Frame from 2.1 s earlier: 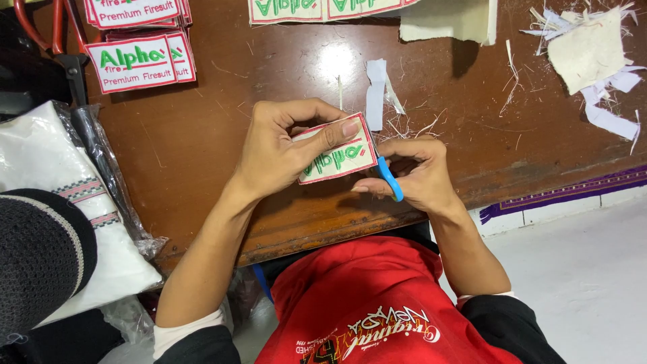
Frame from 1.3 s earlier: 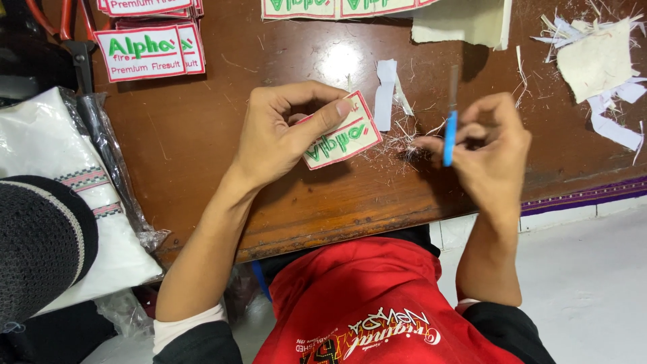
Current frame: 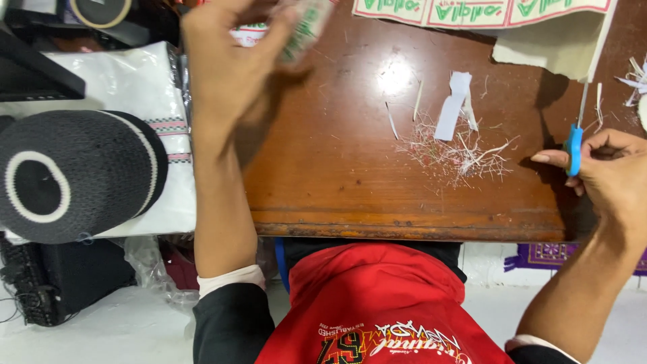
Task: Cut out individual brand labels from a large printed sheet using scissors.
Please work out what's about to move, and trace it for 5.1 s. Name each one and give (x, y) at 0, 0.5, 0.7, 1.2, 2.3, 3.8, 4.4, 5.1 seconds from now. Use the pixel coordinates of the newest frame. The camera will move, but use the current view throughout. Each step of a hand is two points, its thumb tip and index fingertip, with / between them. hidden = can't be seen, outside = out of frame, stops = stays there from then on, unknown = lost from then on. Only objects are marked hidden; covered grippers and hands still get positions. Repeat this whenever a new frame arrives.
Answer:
blue-handled small scissors: (576, 134) (578, 143) (572, 145) (563, 145) (439, 137) (363, 129) (380, 137) (405, 125)
cut-out Alpha brand label: (301, 26) (273, 29) (259, 16) (218, 23) (258, 57) (249, 81) (384, 39) (427, 40)
left hand: (295, 12)/outside (247, 52)/(259, 53) (233, 44)/(247, 31) (240, 54)/(226, 35) (442, 137)/(444, 140) (244, 98)/(212, 87) (359, 74)/(352, 58) (375, 67)/(374, 73)
right hand: (539, 148)/(579, 161) (539, 154)/(581, 165) (530, 158)/(577, 175) (519, 153)/(558, 175) (435, 150)/(451, 142) (354, 161)/(357, 126) (366, 180)/(364, 144) (388, 162)/(387, 137)

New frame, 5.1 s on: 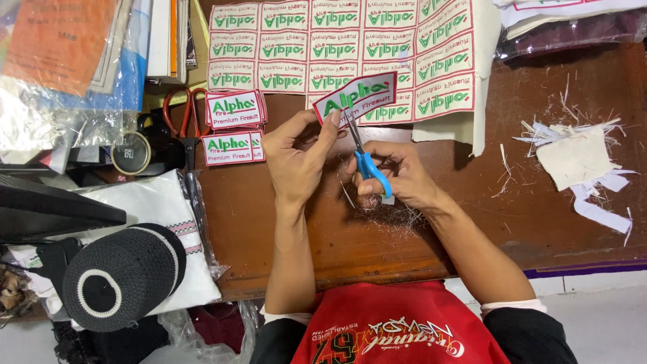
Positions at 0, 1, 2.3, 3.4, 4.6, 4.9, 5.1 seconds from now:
cut-out Alpha brand label: (356, 99) (347, 108) (344, 104) stops

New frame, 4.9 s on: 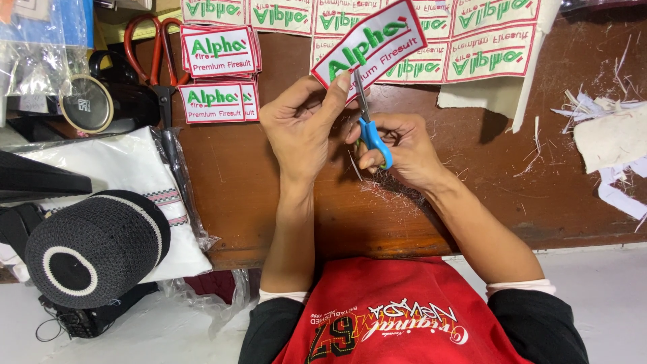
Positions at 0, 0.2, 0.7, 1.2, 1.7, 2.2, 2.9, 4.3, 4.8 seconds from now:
blue-handled small scissors: (368, 122) (368, 122) (368, 122) (370, 121) (372, 121) (372, 122) (369, 121) (373, 115) (435, 92)
left hand: (344, 78)/(344, 81) (345, 76)/(345, 80) (339, 78)/(339, 79) (344, 76)/(346, 73) (337, 77)/(339, 80) (343, 78)/(338, 66) (334, 80)/(339, 86) (336, 76)/(335, 96) (376, 95)/(337, 48)
right hand: (356, 165)/(353, 139) (357, 164)/(355, 140) (358, 161)/(358, 135) (358, 154)/(357, 129) (362, 159)/(361, 135) (366, 162)/(359, 142) (362, 159)/(359, 140) (348, 148)/(367, 116) (392, 104)/(415, 82)

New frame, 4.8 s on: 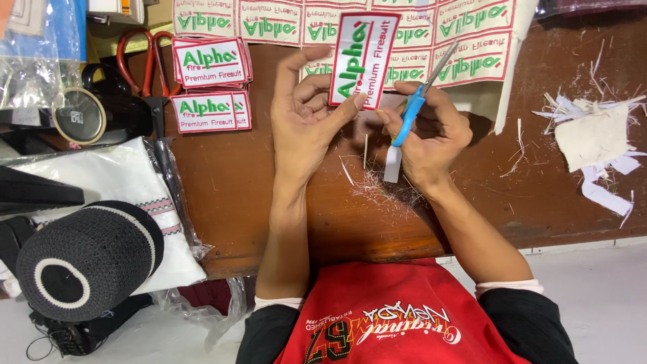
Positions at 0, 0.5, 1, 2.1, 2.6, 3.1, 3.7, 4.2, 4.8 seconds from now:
blue-handled small scissors: (420, 96) (423, 104) (388, 118) (396, 116) (386, 119) (393, 104) (376, 107) stops
cut-out Alpha brand label: (363, 61) (367, 65) (365, 69) (366, 71) (365, 73) (354, 64) (347, 62) (344, 63) (344, 66)
left hand: (364, 99)/(325, 56) (363, 96)/(351, 62) (362, 100)/(354, 66) (359, 104)/(355, 69) (356, 106)/(359, 71) (343, 97)/(343, 64) (343, 96)/(326, 61) (341, 97)/(324, 61) (342, 102)/(327, 63)
right hand: (380, 108)/(400, 87) (382, 108)/(401, 91) (368, 112)/(382, 98) (377, 106)/(389, 95) (389, 117)/(382, 100) (375, 118)/(389, 96) (376, 135)/(384, 100) stops

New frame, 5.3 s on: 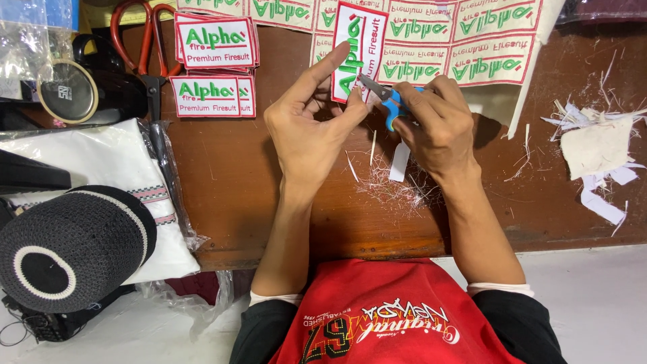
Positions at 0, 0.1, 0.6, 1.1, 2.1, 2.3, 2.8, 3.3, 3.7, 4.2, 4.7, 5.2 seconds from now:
blue-handled small scissors: (388, 98) (388, 98) (388, 98) (389, 100) (390, 98) (386, 100) (385, 101) (384, 101) (383, 101) (383, 102) (395, 98) (466, 69)
cut-out Alpha brand label: (358, 55) (357, 55) (356, 57) (358, 55) (353, 54) (352, 54) (354, 55) (353, 55) (352, 55) (353, 56) (351, 54) (404, 78)
left hand: (360, 92)/(342, 47) (359, 95)/(340, 46) (357, 95)/(340, 47) (356, 95)/(339, 45) (351, 91)/(336, 45) (350, 91)/(335, 45) (350, 94)/(337, 47) (349, 94)/(336, 48) (348, 91)/(335, 46) (349, 94)/(336, 48) (347, 92)/(334, 47) (390, 107)/(391, 74)
right hand: (386, 108)/(401, 86) (397, 100)/(400, 85) (409, 100)/(402, 86) (383, 120)/(399, 89) (386, 110)/(404, 87) (381, 118)/(397, 90) (386, 110)/(397, 89) (386, 109)/(397, 90) (380, 114)/(393, 95) (378, 120)/(396, 94) (392, 110)/(404, 91) (419, 86)/(437, 80)

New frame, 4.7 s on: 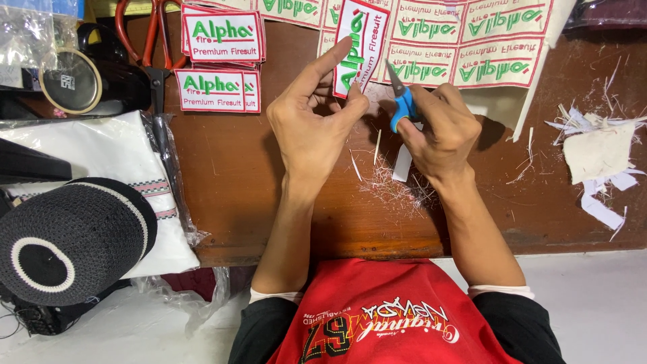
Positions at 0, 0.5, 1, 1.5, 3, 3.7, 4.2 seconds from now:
blue-handled small scissors: (401, 96) (474, 69) (495, 70) (478, 73) (467, 78) (456, 79) (455, 78)
cut-out Alpha brand label: (360, 51) (411, 76) (425, 67) (413, 77) (374, 62) (372, 90) (371, 88)
left hand: (354, 89)/(344, 43) (397, 105)/(400, 71) (428, 153)/(403, 144) (403, 89)/(397, 91) (387, 102)/(369, 81) (394, 99)/(389, 86) (394, 97)/(389, 84)
right hand: (398, 109)/(410, 90) (426, 85)/(443, 80) (439, 79)/(468, 89) (425, 85)/(447, 84) (412, 92)/(432, 81) (407, 94)/(429, 82) (406, 96)/(431, 82)

